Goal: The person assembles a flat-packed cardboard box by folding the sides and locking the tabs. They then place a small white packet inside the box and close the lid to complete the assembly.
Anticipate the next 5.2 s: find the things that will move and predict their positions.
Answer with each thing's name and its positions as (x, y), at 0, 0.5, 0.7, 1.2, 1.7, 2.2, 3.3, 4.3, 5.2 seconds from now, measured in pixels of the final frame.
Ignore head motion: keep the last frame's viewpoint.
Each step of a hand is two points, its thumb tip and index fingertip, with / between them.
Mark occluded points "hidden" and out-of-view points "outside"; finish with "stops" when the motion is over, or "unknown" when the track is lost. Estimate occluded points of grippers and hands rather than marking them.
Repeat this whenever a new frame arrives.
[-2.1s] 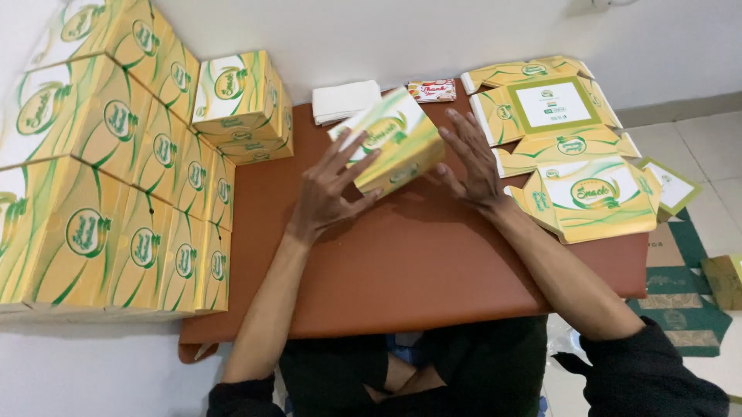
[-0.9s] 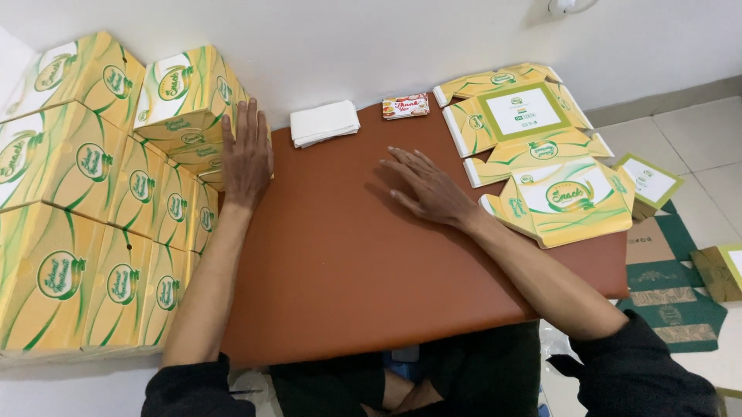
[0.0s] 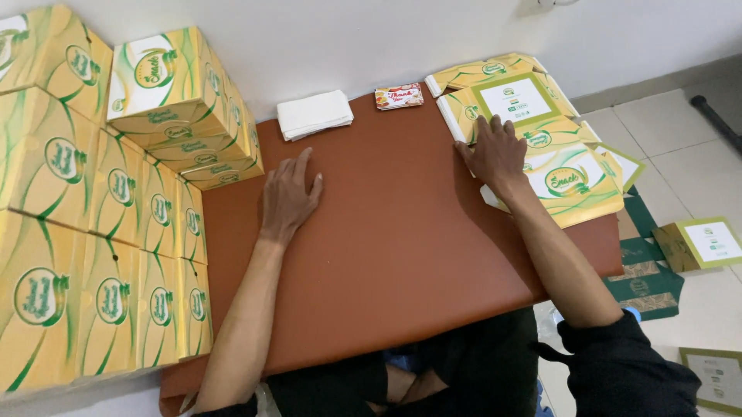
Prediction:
flat yellow snack box blank: (536, 137) (521, 140) (523, 138) (526, 136) (534, 120) (565, 85) (399, 225) (394, 210) (396, 214)
left hand: (317, 175)/(309, 149) (318, 184)/(312, 154) (318, 185)/(312, 155) (315, 185)/(311, 156) (317, 184)/(309, 155) (313, 185)/(308, 153) (342, 211)/(337, 165) (331, 194)/(331, 171) (322, 265)/(297, 262)
right hand: (456, 142)/(480, 120) (461, 139)/(471, 139) (479, 187)/(478, 155) (488, 170)/(483, 144) (535, 96)/(541, 122) (652, 76)/(662, 84) (466, 247)/(486, 196) (452, 264)/(434, 237) (439, 273)/(426, 268)

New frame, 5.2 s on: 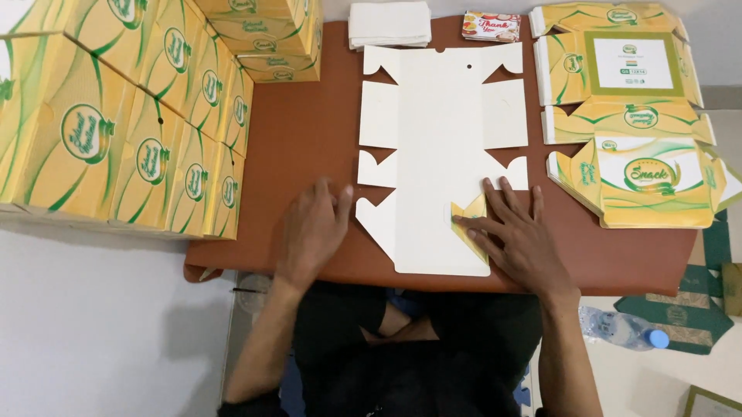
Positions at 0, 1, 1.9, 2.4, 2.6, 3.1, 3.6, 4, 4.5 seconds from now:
left hand: (350, 190)/(328, 181) (444, 247)/(424, 212) (432, 273)/(423, 231) (440, 273)/(423, 231) (435, 262)/(422, 232) (442, 243)/(446, 204) (442, 249)/(443, 209) (406, 225)/(387, 191) (439, 206)/(419, 161)
right hand: (466, 234)/(455, 225) (458, 251)/(454, 226) (462, 274)/(473, 237) (458, 277)/(476, 237) (459, 263)/(474, 236) (451, 255)/(473, 225) (489, 196)/(512, 166) (471, 200)/(456, 183) (466, 202)/(459, 179)

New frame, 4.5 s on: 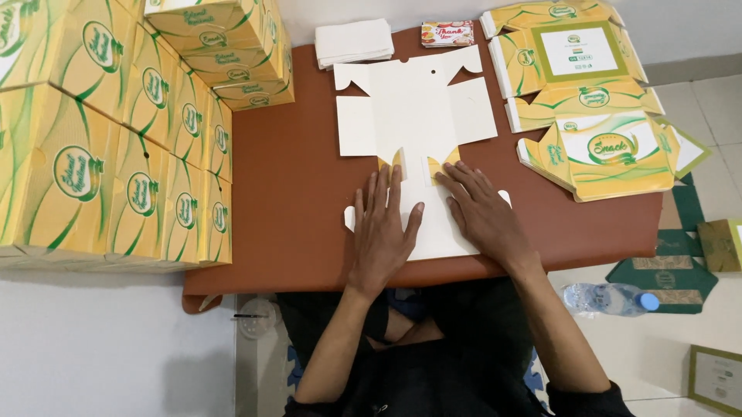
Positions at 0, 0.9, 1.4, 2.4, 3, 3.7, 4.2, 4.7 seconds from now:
flat yellow snack box blank: (416, 153) (422, 159) (426, 164) (438, 213) (423, 173) (403, 152) stops
left hand: (423, 205)/(398, 166) (373, 196)/(371, 182) (421, 306)/(418, 223) (388, 263)/(382, 239) (388, 156)/(373, 117) (389, 135)/(367, 97) (394, 140)/(371, 97) (402, 143)/(371, 99)
right hand: (448, 199)/(438, 179) (488, 199)/(498, 180) (462, 291)/(459, 223) (509, 250)/(519, 230) (456, 143)/(446, 118) (408, 141)/(422, 100) (402, 149)/(417, 101) (402, 148)/(418, 100)

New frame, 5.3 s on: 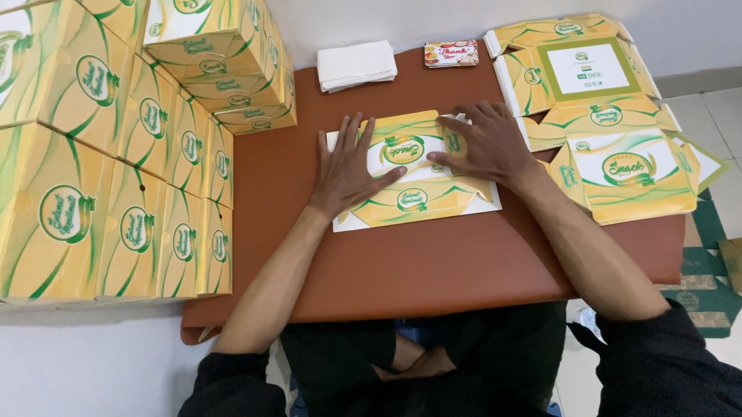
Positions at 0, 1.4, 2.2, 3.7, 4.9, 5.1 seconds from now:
flat yellow snack box blank: (409, 171) (407, 159) (408, 154) (408, 171) stops
left hand: (405, 171)/(374, 119) (402, 181)/(376, 101) (402, 170)/(378, 101) (383, 197)/(384, 190) (429, 206)/(426, 159) (430, 206)/(426, 159)
right hand: (426, 155)/(439, 121) (434, 161)/(434, 103) (447, 137)/(470, 83) (472, 192)/(442, 190) (416, 169)/(411, 131) (416, 169)/(411, 131)

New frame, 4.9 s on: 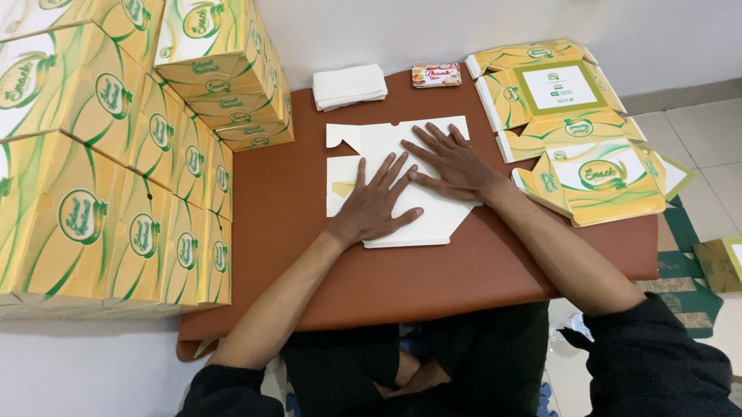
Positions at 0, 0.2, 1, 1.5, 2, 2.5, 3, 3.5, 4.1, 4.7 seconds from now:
flat yellow snack box blank: (401, 182) (401, 182) (402, 191) (404, 192) (402, 182) (414, 202) (403, 207) (400, 188) stops
left hand: (422, 212)/(417, 169) (423, 212)/(417, 169) (406, 215)/(412, 195) (410, 214)/(413, 188) (407, 205)/(386, 168) (410, 234)/(407, 181) (374, 230)/(409, 179) (350, 161)/(373, 147) (397, 207)/(406, 172) (397, 235)/(408, 189)
right hand: (409, 178)/(402, 144) (408, 178)/(402, 145) (416, 167)/(436, 166) (416, 166)/(424, 159) (421, 160)/(427, 156) (417, 176)/(409, 154) (415, 192)/(420, 160) (439, 146)/(435, 132) (446, 135)/(446, 127) (477, 214)/(480, 204)

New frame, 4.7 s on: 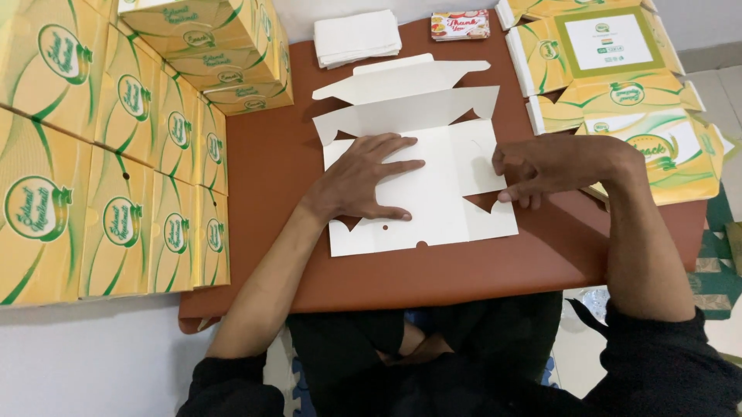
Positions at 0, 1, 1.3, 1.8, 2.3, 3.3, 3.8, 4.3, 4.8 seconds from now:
flat yellow snack box blank: (414, 162) (413, 163) (412, 161) (412, 162) (409, 157) (409, 142) (407, 139) (412, 157) (416, 160)
left hand: (410, 218)/(423, 166) (348, 211)/(332, 204) (410, 255)/(394, 218) (407, 247)/(398, 209) (376, 241)/(390, 218) (409, 188)/(404, 149) (410, 193)/(411, 153) (423, 238)/(435, 220) (429, 203)/(437, 166)
right hand: (502, 200)/(507, 187) (433, 234)/(432, 232) (437, 233)/(435, 231) (440, 234)/(430, 225) (523, 200)/(485, 212) (425, 185)/(408, 146) (417, 179)/(410, 146) (475, 104)/(479, 112) (474, 104)/(468, 108)

